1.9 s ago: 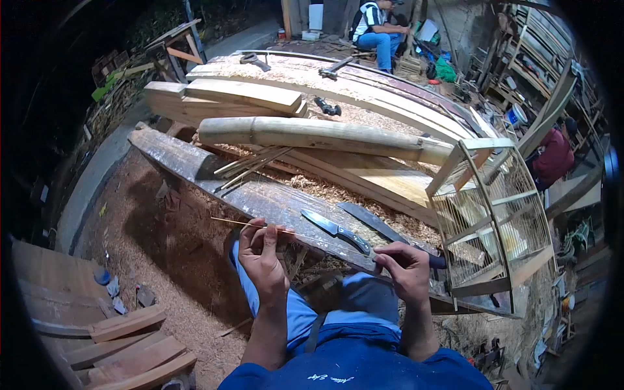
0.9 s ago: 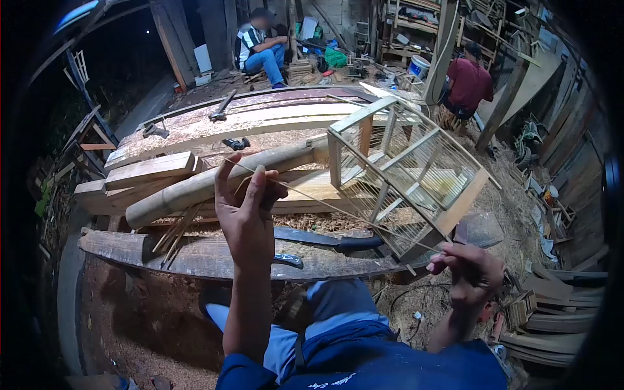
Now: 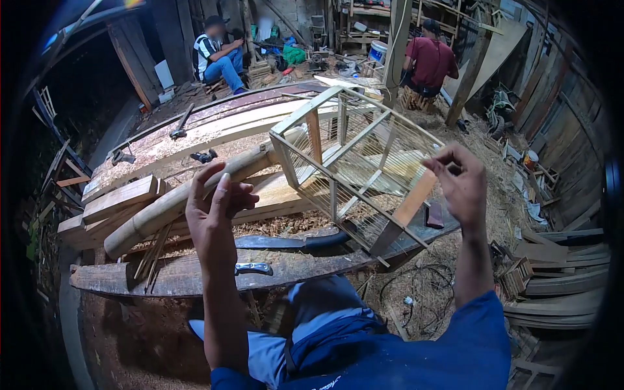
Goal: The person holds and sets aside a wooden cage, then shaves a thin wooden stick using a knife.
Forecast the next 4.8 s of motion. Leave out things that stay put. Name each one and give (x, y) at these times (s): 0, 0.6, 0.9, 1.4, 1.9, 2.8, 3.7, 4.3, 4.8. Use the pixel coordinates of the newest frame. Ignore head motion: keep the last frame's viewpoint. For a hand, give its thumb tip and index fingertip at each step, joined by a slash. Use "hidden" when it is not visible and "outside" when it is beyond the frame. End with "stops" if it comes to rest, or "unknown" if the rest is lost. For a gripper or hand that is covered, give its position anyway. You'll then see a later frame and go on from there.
wooden birdcage: (357, 174) (361, 172) (358, 170) (322, 174) (301, 177) (289, 175) (302, 187) (313, 189) (315, 189)
thin wooden stick: (414, 146) (427, 73) (430, 70) (423, 108) (410, 112) (438, 103) (458, 133) (436, 119) (432, 122)
left hand: (221, 180)/(221, 163) (307, 154)/(305, 147) (303, 158)/(291, 142) (230, 161)/(228, 138) (215, 174)/(204, 154) (215, 195)/(191, 171) (285, 272)/(235, 247) (302, 276)/(254, 244) (306, 276)/(263, 243)
right hand: (431, 155)/(437, 158) (438, 120)/(437, 125) (443, 118)/(442, 127) (418, 145)/(424, 150) (408, 151)/(408, 156) (397, 162)/(397, 161) (384, 200)/(387, 191) stops

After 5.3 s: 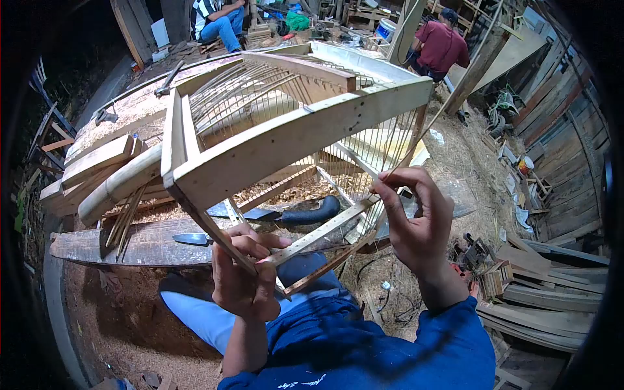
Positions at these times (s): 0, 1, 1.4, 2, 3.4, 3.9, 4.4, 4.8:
wooden birdcage: (297, 158) (321, 159) (321, 161) (323, 161) (312, 145) (347, 139) (337, 154) (337, 154)
thin wooden stick: (450, 97) (451, 114) (465, 130) (442, 125) (446, 151) (423, 88) (409, 76) (134, 228)
left hand: (270, 268)/(225, 227) (289, 254)/(239, 221) (295, 255)/(241, 223) (297, 258)/(245, 226) (246, 183)/(187, 130) (270, 87)/(259, 61) (257, 100)/(254, 88) (88, 279)/(61, 265)
right hand: (379, 187)/(386, 176) (396, 195)/(404, 186) (367, 211)/(375, 199) (359, 208)/(367, 198) (421, 148)/(405, 155) (411, 80)/(406, 102) (418, 82)/(410, 77) (182, 188)/(181, 184)

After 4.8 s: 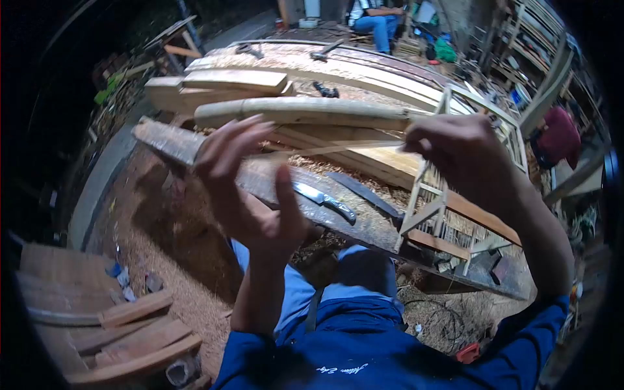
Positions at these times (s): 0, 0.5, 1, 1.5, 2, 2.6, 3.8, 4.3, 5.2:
thin wooden stick: (336, 148) (212, 188) (215, 206) (241, 263) (272, 268) (270, 283) (264, 297) stops
small black-handled knife: (323, 200) (323, 200) (323, 200) (323, 200) (317, 195) (333, 179) (276, 265) (277, 265) (269, 261)
left hand: (285, 157)/(255, 122) (218, 206)/(220, 191) (225, 225)/(230, 212) (234, 235)/(242, 224) (268, 231)/(277, 228) (266, 251)/(273, 249) (265, 271)/(268, 272) stops
right hand: (412, 147)/(414, 144) (208, 168)/(214, 155) (185, 141)/(193, 131) (272, 123)/(276, 130) (320, 198)/(324, 190) (337, 186)/(341, 181) (282, 271)/(275, 259) (283, 271)/(276, 259) (276, 266)/(269, 255)

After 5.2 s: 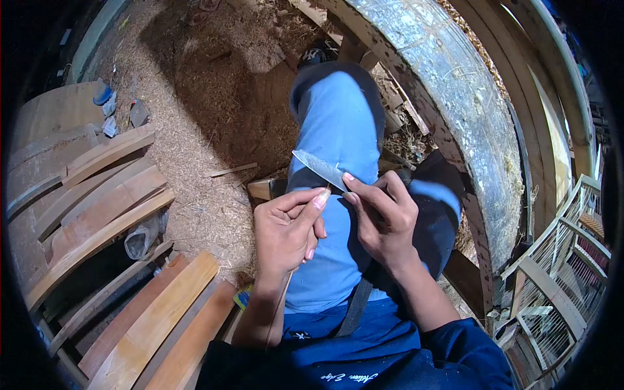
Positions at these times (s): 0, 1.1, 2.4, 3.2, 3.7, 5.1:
thin wooden stick: (295, 263) (299, 267) (301, 244) (302, 236) (298, 241) (293, 245)
small black-handled knife: (337, 179) (341, 179) (336, 170) (341, 151) stops
left hand: (322, 196)/(328, 192) (321, 207)/(327, 201) (325, 173)/(327, 177) (330, 164)/(330, 167) (324, 168)/(328, 169) (318, 171)/(323, 175)
right hand: (347, 197)/(349, 175) (350, 196)/(352, 175) (352, 185)/(352, 173) (350, 163)/(360, 156) (346, 163)/(355, 160) (345, 163)/(357, 162)

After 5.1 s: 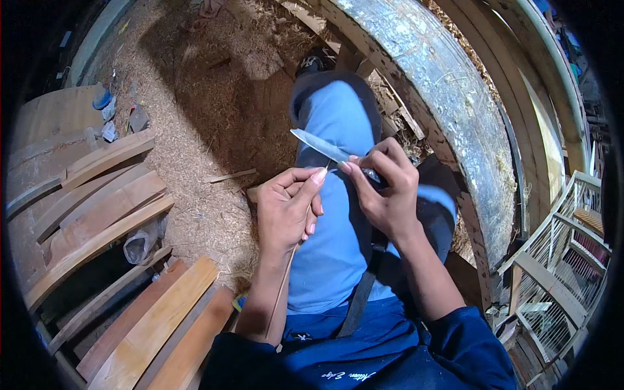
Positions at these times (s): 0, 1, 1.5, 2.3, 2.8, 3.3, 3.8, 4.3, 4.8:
thin wooden stick: (296, 244) (295, 247) (290, 252) (294, 304) (301, 302) stops
small black-handled knife: (340, 156) (337, 160) (370, 145) (329, 239) (334, 239) (334, 238) (338, 231) stops
left hand: (320, 173)/(324, 177) (317, 177)/(322, 180) (313, 181)/(317, 180) (320, 247)/(318, 246) (319, 244)/(321, 247) (319, 244)/(321, 247) (319, 244)/(322, 244) (322, 246)/(322, 246) (324, 248)/(321, 246)
right hand: (345, 165)/(356, 164) (345, 172)/(356, 170) (367, 166)/(369, 157) (345, 251)/(345, 241) (345, 248)/(349, 242) (343, 249)/(351, 244) (347, 242)/(355, 237) stops

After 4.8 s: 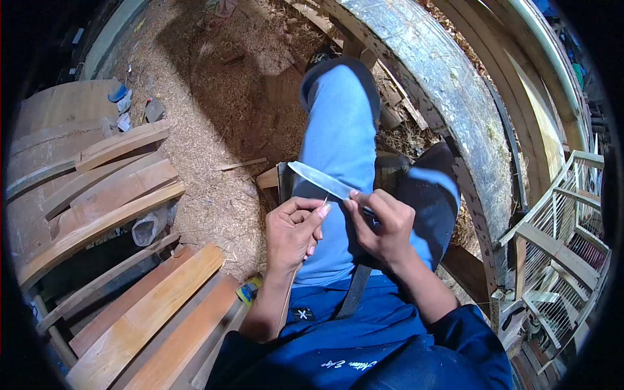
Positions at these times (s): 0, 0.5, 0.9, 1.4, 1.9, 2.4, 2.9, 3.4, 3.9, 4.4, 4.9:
small black-handled knife: (340, 190) (331, 203) (334, 197) (331, 203) (335, 194) (337, 194) (331, 202) (329, 207) (334, 195) (333, 192) (327, 203)
right hand: (349, 203)/(354, 196) (348, 210)/(352, 206) (342, 210)/(350, 204) (340, 217)/(347, 212) (343, 212)/(351, 210) (344, 207)/(354, 204) (340, 214)/(348, 207) (340, 221)/(347, 215) (346, 208)/(352, 205) (344, 206)/(350, 200) (337, 216)/(345, 210)

